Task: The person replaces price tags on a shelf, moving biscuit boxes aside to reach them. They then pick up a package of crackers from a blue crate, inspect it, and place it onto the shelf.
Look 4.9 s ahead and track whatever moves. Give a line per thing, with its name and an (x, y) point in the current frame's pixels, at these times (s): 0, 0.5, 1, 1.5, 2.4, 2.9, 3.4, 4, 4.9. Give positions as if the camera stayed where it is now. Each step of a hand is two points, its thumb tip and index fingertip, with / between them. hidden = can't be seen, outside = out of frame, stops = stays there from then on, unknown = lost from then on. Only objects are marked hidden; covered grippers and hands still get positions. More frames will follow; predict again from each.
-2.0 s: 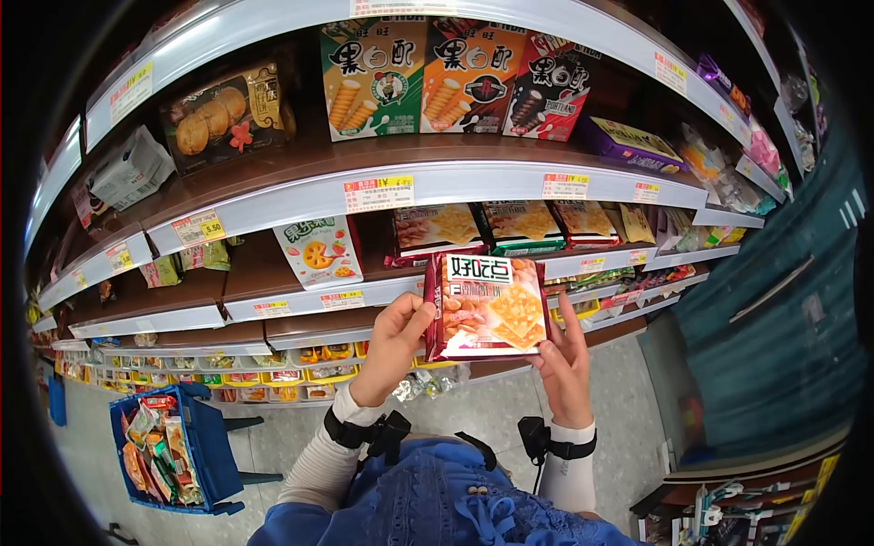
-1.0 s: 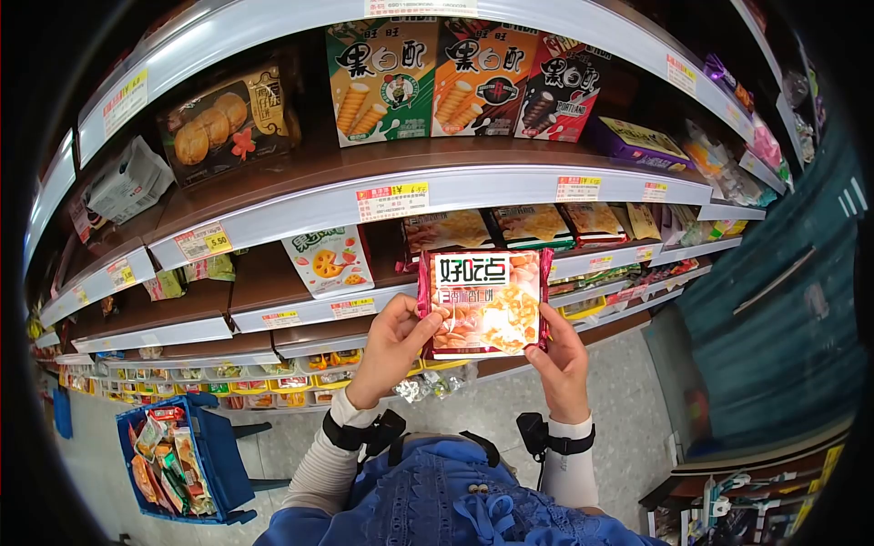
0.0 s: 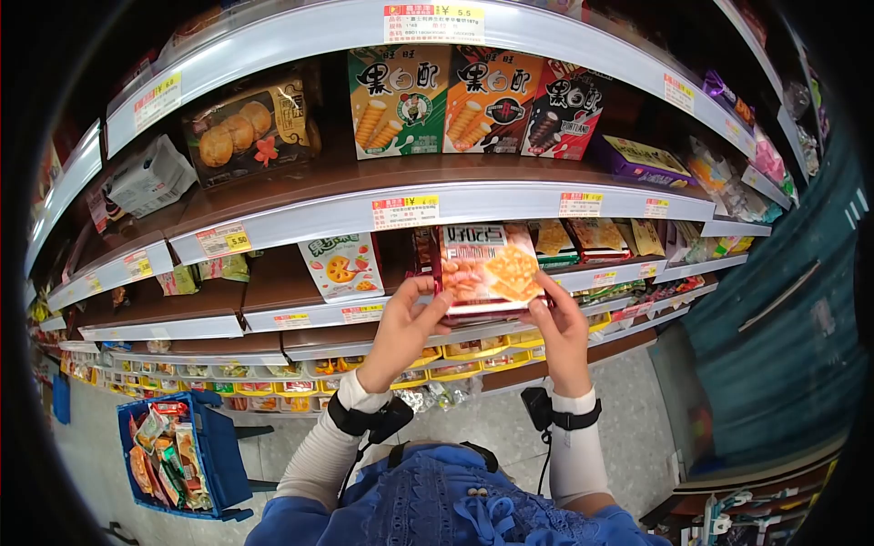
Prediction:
dark red square cracker pack: (488, 269) (462, 240) (461, 239) stops
left hand: (446, 294)/(443, 283) (425, 245)/(421, 239) (431, 247)/(422, 239) (429, 303)/(401, 268) (315, 460)/(327, 444) (267, 501)/(277, 484) outside (176, 500)/(182, 491) (166, 472)/(171, 461)
right hand: (534, 303)/(538, 273) (500, 244)/(500, 224) (492, 246)/(488, 228) (494, 300)/(493, 273) (377, 480)/(375, 462) (288, 532)/(283, 518) outside (183, 509)/(185, 499) (174, 491)/(181, 480)

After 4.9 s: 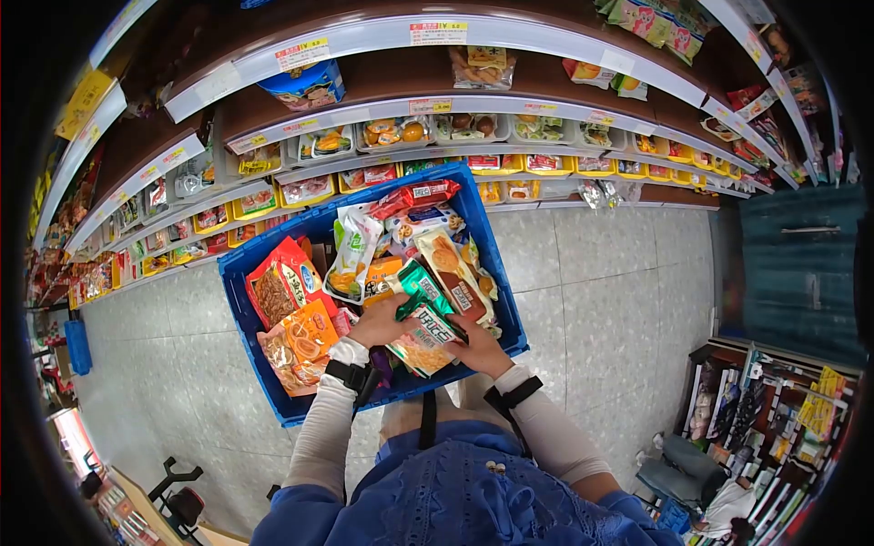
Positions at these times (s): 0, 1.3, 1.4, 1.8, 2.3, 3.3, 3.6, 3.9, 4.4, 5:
green square cracker pack: (425, 339) (692, 321) (702, 311) (736, 258) (755, 209) (790, 176) (792, 167) (797, 157) (792, 141) (780, 132)
left hand: (417, 320)/(406, 298) (686, 293)/(678, 290) (693, 277)/(689, 280) (724, 223)/(719, 224) (749, 176)/(745, 179) (788, 178)/(784, 160) (787, 168)/(782, 149) (791, 157)/(783, 135) (789, 141)/(785, 134) (774, 136)/(772, 125)
right hand: (445, 346)/(448, 318) (707, 331)/(705, 317) (717, 320)/(715, 307) (748, 274)/(747, 265) (757, 237)/(755, 231) (790, 188)/(788, 183) (795, 180)/(792, 172) (799, 170)/(798, 162) (791, 146)/(790, 139) (783, 135)/(781, 129)

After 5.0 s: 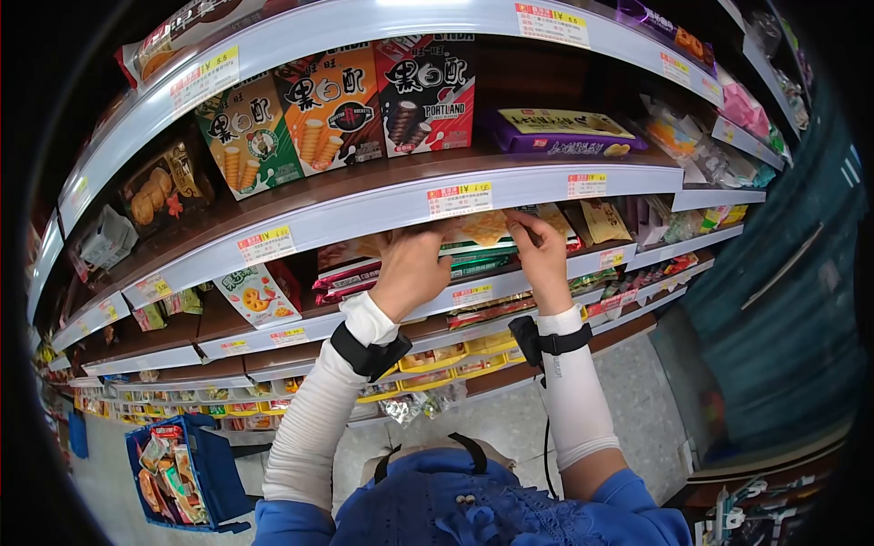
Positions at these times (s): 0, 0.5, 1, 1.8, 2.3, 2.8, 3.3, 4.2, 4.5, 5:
green square cracker pack: (477, 229) (472, 230) (468, 230) (466, 233) (460, 241) stops
left hand: (448, 260)/(446, 235) (434, 261)/(443, 223) (423, 260)/(441, 227) (424, 269)/(436, 243) (396, 356)/(413, 337) (301, 444)/(314, 438) (285, 506)/(298, 499) outside (185, 535)/(188, 527) (167, 525)/(169, 516)
right hand: (511, 223)/(507, 211) (501, 225)/(496, 215) (504, 224)/(497, 213) (506, 237)/(505, 224) (439, 351)/(436, 338) (327, 447)/(326, 436) (307, 512)/(307, 502) outside (191, 545)/(189, 534) (185, 540)/(183, 532)

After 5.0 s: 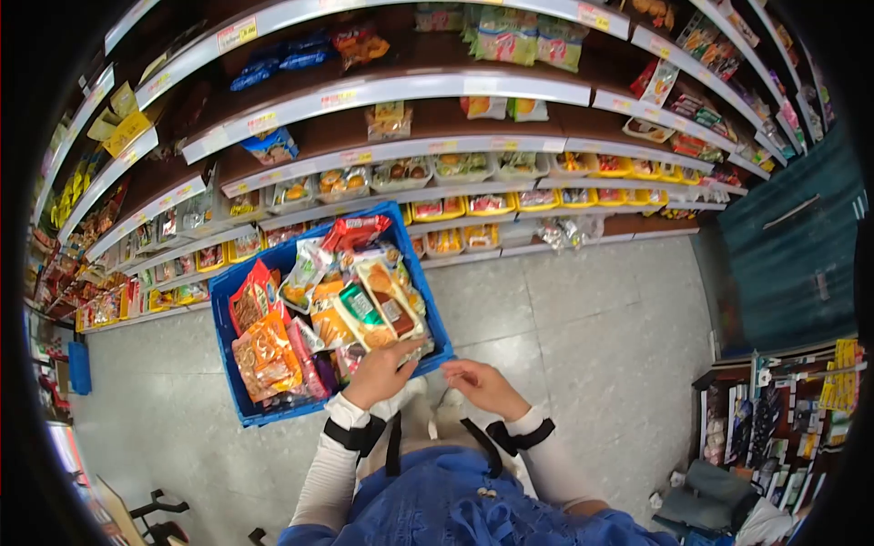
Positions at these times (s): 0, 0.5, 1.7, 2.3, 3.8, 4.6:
long green and cream biscuit pack: (366, 315) (366, 315) (365, 319) (362, 320) (359, 303) (606, 339)
left hand: (415, 365)/(419, 343) (337, 322)/(337, 318) (360, 321)/(362, 320) (357, 327)/(359, 321) (339, 310)/(348, 301) (543, 297)/(541, 312)
right hand: (451, 379)/(441, 367) (397, 370)/(397, 356) (382, 360)/(382, 347) (381, 360)/(381, 349) (407, 337)/(428, 306) (655, 348)/(653, 324)

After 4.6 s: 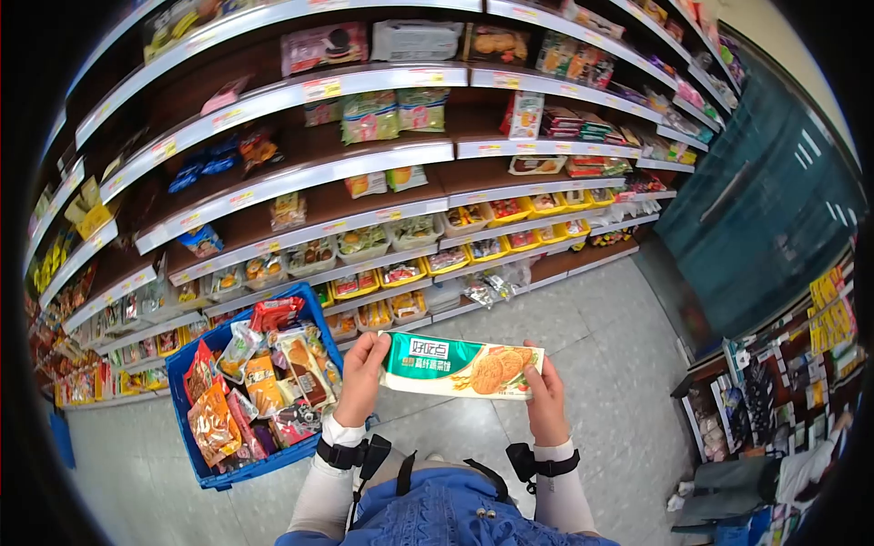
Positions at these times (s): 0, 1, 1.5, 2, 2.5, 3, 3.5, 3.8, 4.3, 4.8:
long green and cream biscuit pack: (460, 367) (555, 249) (508, 229) (490, 190) (472, 185) (478, 183) stops
left hand: (384, 337)/(388, 351) (513, 216)/(508, 225) (461, 217)/(459, 224) (450, 183)/(451, 190) (437, 184)/(430, 183) (445, 185)/(441, 187) (453, 190)/(449, 174) (464, 208)/(463, 194) (504, 259)/(509, 254) (485, 340)/(492, 334)
right hand: (528, 367)/(526, 344) (603, 260)/(592, 259) (542, 231)/(539, 226) (519, 191)/(515, 182) (499, 176)/(498, 174) (507, 179)/(506, 173) (524, 185)/(526, 169) (536, 225)/(535, 216) (539, 265)/(536, 258) (511, 347)/(507, 337)

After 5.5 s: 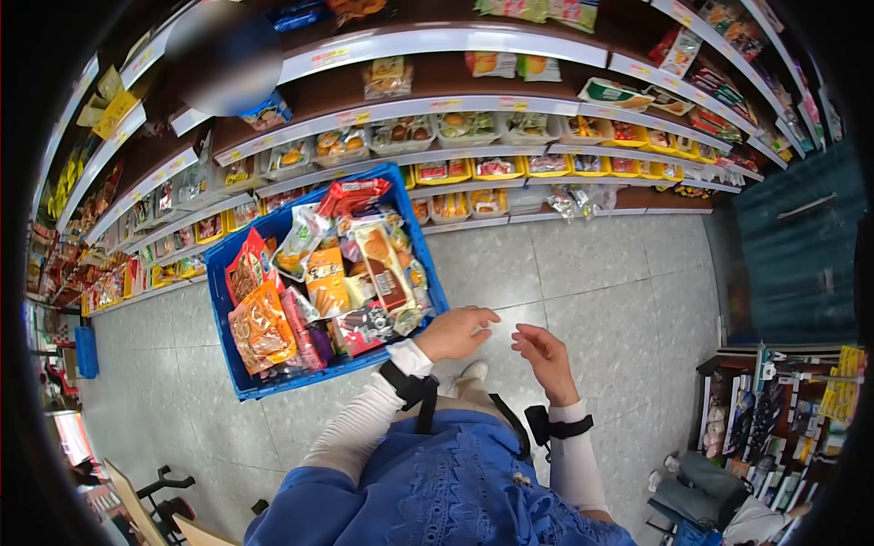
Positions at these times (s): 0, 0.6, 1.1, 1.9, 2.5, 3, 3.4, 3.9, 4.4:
long red and cream biscuit pack: (384, 269) (383, 266) (381, 262) (523, 356) (646, 275) (668, 197) (658, 174) (670, 159) (690, 146)
left hand: (487, 332)/(493, 320) (381, 290)/(380, 287) (382, 283)/(381, 281) (495, 364)/(507, 348) (619, 229)/(621, 234) (643, 148)/(643, 150) (622, 134)/(622, 136) (645, 129)/(644, 130) (675, 119)/(673, 122)
right hand: (521, 341)/(519, 327) (384, 322)/(386, 305) (393, 327)/(393, 310) (603, 325)/(590, 305) (698, 298)/(690, 288) (711, 220)/(702, 216) (702, 184)/(694, 184) (708, 162)/(701, 163) (718, 146)/(714, 148)

